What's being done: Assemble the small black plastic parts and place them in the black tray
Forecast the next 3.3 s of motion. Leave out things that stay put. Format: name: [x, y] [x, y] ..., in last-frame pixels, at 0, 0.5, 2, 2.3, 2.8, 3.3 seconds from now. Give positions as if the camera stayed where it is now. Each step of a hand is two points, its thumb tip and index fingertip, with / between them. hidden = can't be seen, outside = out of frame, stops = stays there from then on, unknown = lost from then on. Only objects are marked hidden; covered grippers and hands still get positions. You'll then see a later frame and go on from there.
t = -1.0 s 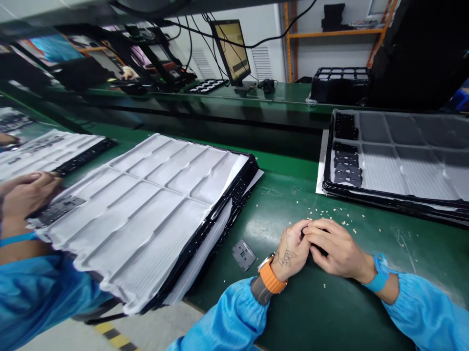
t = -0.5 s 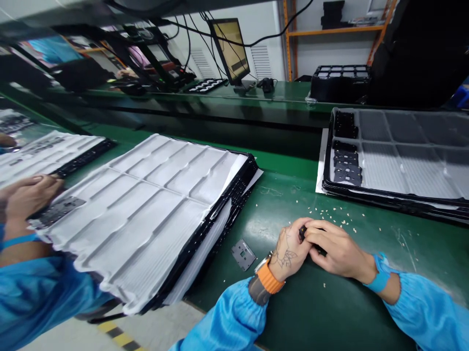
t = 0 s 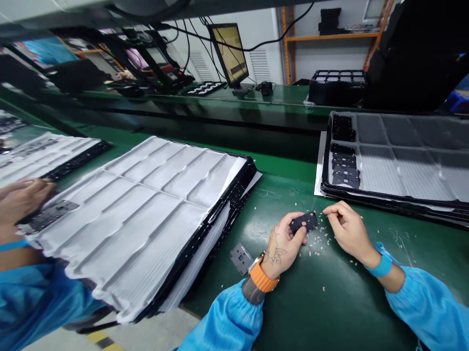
small black plastic plate: [304, 222] [308, 225] [311, 228] [307, 230] [303, 228] [308, 233]
right hand: [330, 213]/[325, 215] [322, 220]/[317, 214] [319, 220]/[319, 226] [315, 224]/[314, 230] [317, 231]/[313, 234] [319, 235]/[316, 239]

